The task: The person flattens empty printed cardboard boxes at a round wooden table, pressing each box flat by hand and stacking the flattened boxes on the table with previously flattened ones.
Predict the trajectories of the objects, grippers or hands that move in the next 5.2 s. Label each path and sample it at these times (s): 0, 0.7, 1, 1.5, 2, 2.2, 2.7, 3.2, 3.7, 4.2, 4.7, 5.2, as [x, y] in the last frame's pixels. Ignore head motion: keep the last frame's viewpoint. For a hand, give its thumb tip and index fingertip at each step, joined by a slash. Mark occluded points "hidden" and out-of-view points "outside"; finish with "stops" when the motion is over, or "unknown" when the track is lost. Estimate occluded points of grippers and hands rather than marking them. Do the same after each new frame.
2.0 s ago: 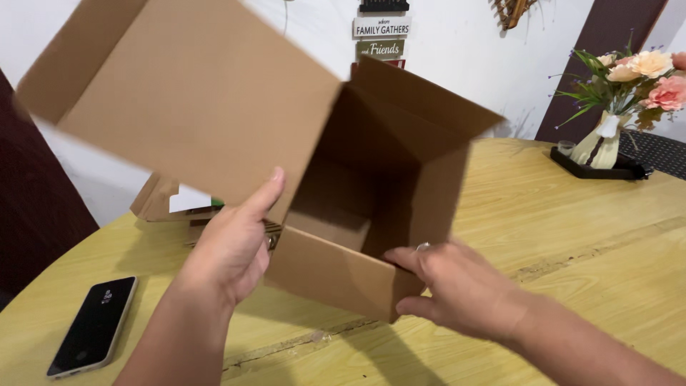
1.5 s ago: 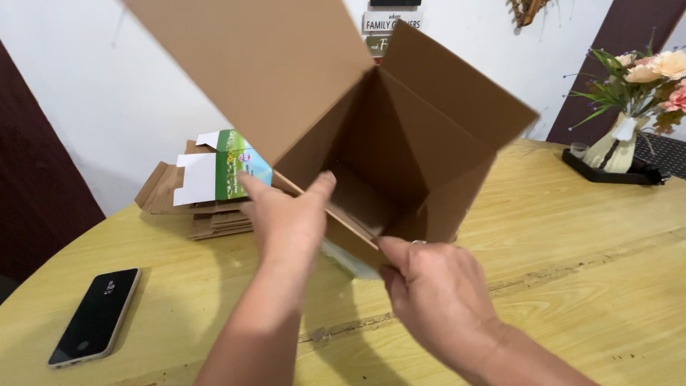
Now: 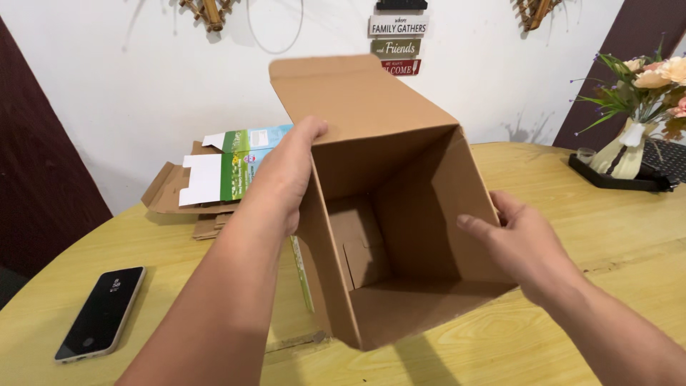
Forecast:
blue and green printed ceiling fan cardboard box: [391, 231] [361, 222] [333, 248] [333, 236] [356, 220] [364, 233] [372, 253] [377, 208] [362, 176] [352, 211] [367, 217] [379, 218]
left hand: [321, 123]/[324, 143] [227, 151]/[260, 146] [206, 178]/[238, 175] [231, 131]/[237, 137] [271, 108]/[293, 122] [279, 109]/[300, 132] [232, 121]/[286, 152] [254, 206]/[289, 211] [252, 195]/[276, 218] [249, 180]/[278, 238] [329, 195]/[269, 176] [355, 202]/[332, 150]
right hand: [461, 216]/[462, 206] [449, 197]/[440, 169] [425, 249]/[422, 208] [413, 209]/[407, 189] [436, 169]/[426, 181] [447, 166]/[438, 183] [472, 142]/[462, 166] [487, 114]/[471, 146] [439, 134]/[408, 159] [443, 154]/[417, 168] [462, 176]/[433, 207] [455, 212]/[422, 232]

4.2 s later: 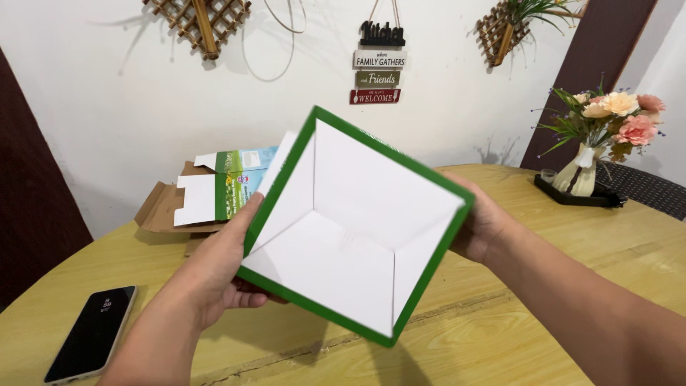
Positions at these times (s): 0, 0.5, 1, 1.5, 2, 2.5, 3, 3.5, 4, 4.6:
blue and green printed ceiling fan cardboard box: [354, 220] [365, 226] [377, 226] [348, 257] [353, 250] [367, 251] [369, 236] [364, 240] [360, 228] [361, 228]
left hand: [265, 192]/[286, 245] [337, 204]/[277, 190] [363, 208]/[337, 167] [323, 263]/[246, 247] [320, 233]/[309, 206] [356, 245]/[314, 170] [335, 210]/[284, 170] [321, 252]/[277, 181] [326, 230]/[270, 166] [326, 217]/[274, 185]
right hand: [430, 170]/[408, 183] [446, 190]/[421, 219] [441, 222]/[412, 241] [426, 277]/[413, 287] [403, 232]/[382, 247] [455, 195]/[422, 226] [402, 201]/[404, 172] [408, 225]/[401, 171] [395, 214]/[403, 158] [402, 206]/[410, 154]

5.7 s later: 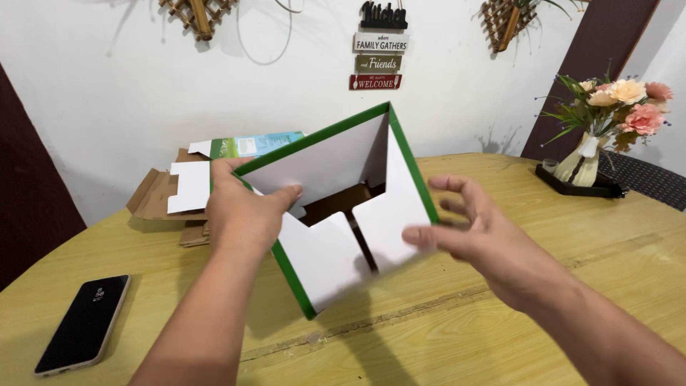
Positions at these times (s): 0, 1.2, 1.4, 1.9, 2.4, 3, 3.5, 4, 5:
blue and green printed ceiling fan cardboard box: [343, 209] [347, 217] [345, 205] [344, 211] [342, 214] [332, 204] [360, 214] [365, 216] [384, 250]
left hand: [299, 191]/[246, 168] [280, 229]/[272, 194] [285, 214]/[273, 185] [281, 210]/[255, 180] [259, 216]/[255, 198] [265, 228]/[259, 122] [297, 187]/[282, 133] [300, 137]/[269, 112] [275, 167]/[285, 188]
right hand: [412, 237]/[433, 199] [404, 198]/[426, 230] [389, 199]/[428, 223] [387, 234]/[428, 152] [458, 147]/[444, 143] [441, 142]/[433, 140] [469, 170]/[459, 162] [490, 186]/[474, 179] [496, 187]/[476, 186]

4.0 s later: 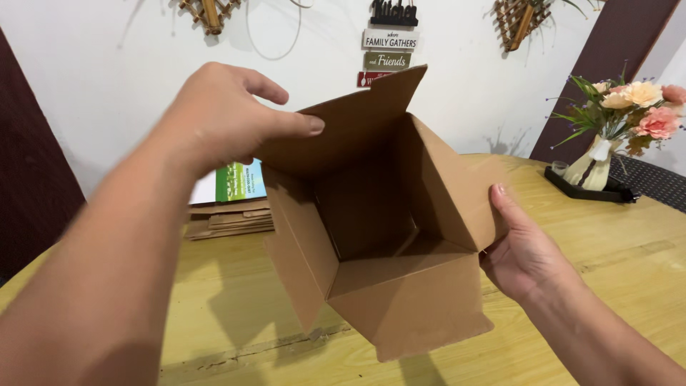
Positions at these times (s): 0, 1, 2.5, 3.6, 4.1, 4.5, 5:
blue and green printed ceiling fan cardboard box: [370, 214] [388, 249] [376, 176] [383, 239] [388, 251] [390, 220] [389, 154]
left hand: [307, 132]/[277, 106] [281, 161]/[291, 184] [201, 115]/[221, 137] [228, 277]/[266, 261] [314, 226]/[293, 238] [339, 200]/[342, 212] [311, 209]/[316, 149]
right hand: [499, 188]/[482, 180] [505, 189]/[485, 187] [530, 69]/[512, 76] [550, 159]/[514, 175] [462, 220]/[449, 237] [449, 210]/[440, 209] [496, 146]/[448, 144]

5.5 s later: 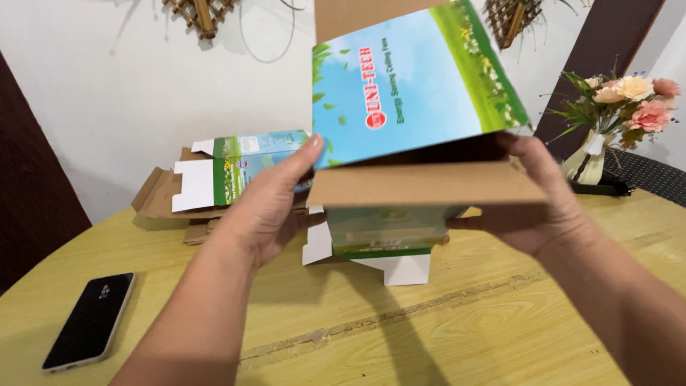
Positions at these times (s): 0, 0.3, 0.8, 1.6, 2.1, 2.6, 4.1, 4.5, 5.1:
blue and green printed ceiling fan cardboard box: [402, 172] [408, 159] [391, 139] [406, 140] [369, 164] [402, 277] [355, 321] [360, 328] [366, 312]
left hand: [316, 145]/[330, 155] [371, 183]/[337, 122] [276, 113]/[287, 137] [266, 128]/[302, 129] [235, 141]/[264, 141] [278, 252]/[342, 244] [359, 376]/[339, 331] [362, 372]/[340, 326] [360, 360]/[342, 310]
right hand: [497, 138]/[459, 136] [477, 137]/[459, 146] [488, 187]/[467, 144] [505, 182]/[492, 132] [478, 211]/[459, 160] [327, 371]/[325, 265] outside/[404, 328] [389, 306]/[394, 261] [388, 226]/[382, 220]

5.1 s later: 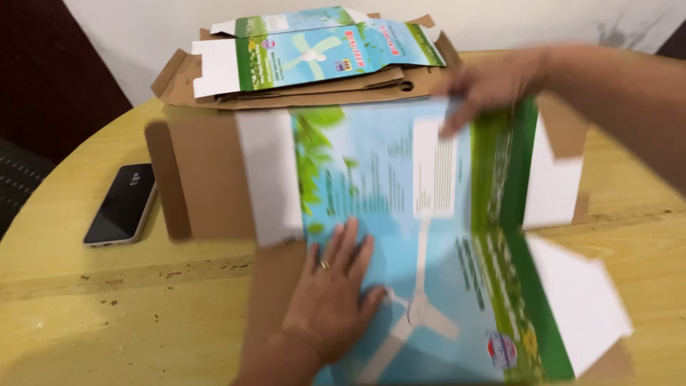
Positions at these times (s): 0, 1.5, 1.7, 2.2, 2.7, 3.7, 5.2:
blue and green printed ceiling fan cardboard box: [397, 236] [384, 241] [382, 241] [377, 242] [377, 240] [377, 247] [369, 250]
left hand: [381, 288]/[368, 232] [361, 312]/[374, 344] [378, 277]/[369, 262] [381, 286]/[362, 240] [383, 283]/[363, 237] [335, 283]/[310, 236] [305, 346]/[283, 257]
right hand: [440, 137]/[433, 129] [467, 328]/[434, 273] [474, 324]/[432, 275] [456, 321]/[444, 259] [441, 276]/[454, 229] [436, 268]/[456, 224] [420, 336]/[414, 266]

